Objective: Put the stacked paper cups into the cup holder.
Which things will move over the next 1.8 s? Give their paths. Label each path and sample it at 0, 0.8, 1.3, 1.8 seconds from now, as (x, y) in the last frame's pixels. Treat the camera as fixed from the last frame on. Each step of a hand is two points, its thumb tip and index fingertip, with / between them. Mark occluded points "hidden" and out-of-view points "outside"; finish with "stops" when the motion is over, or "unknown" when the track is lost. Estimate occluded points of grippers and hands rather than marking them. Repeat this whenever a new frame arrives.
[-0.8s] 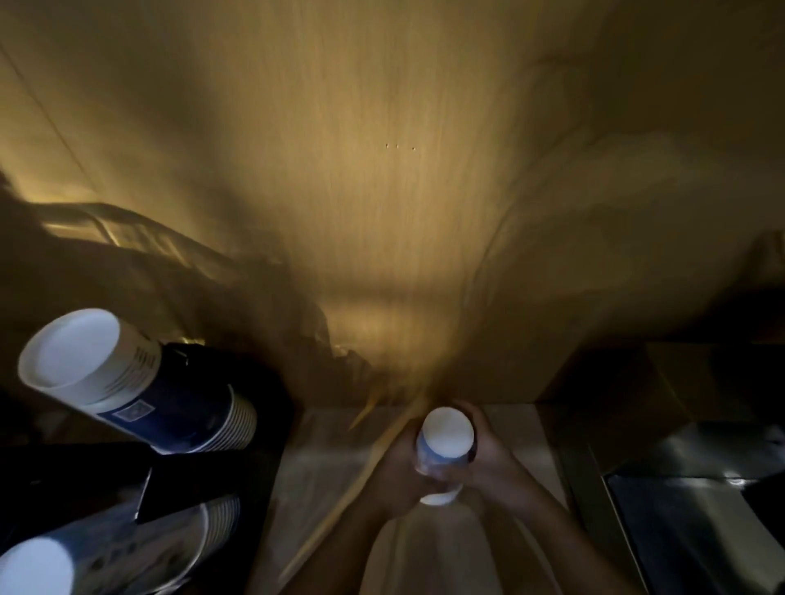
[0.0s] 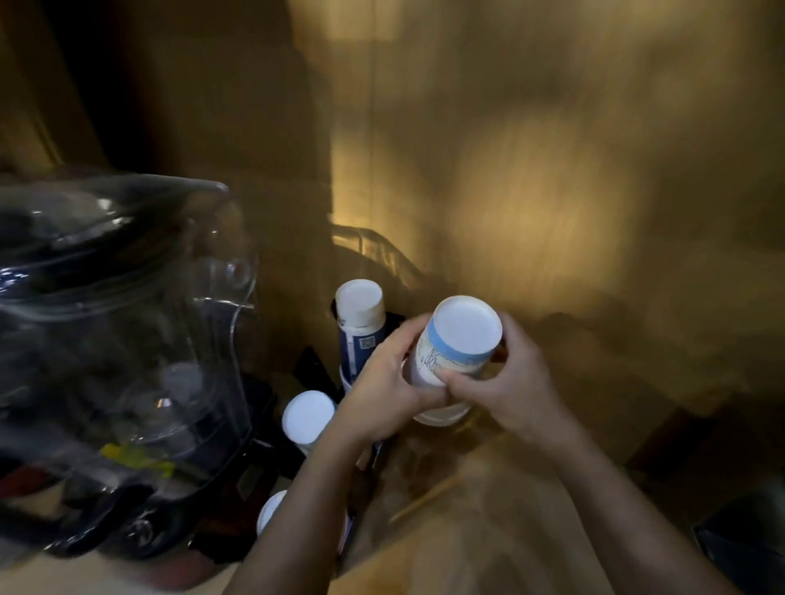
stack of white and light blue paper cups: (454, 353) (293, 386) (308, 417) (307, 422)
left hand: (462, 393)/(453, 318) (317, 421)/(289, 344) (322, 439)/(294, 385) (321, 443)/(300, 406)
right hand: (436, 380)/(461, 317) (270, 419)/(289, 340) (305, 430)/(313, 386) (308, 425)/(312, 387)

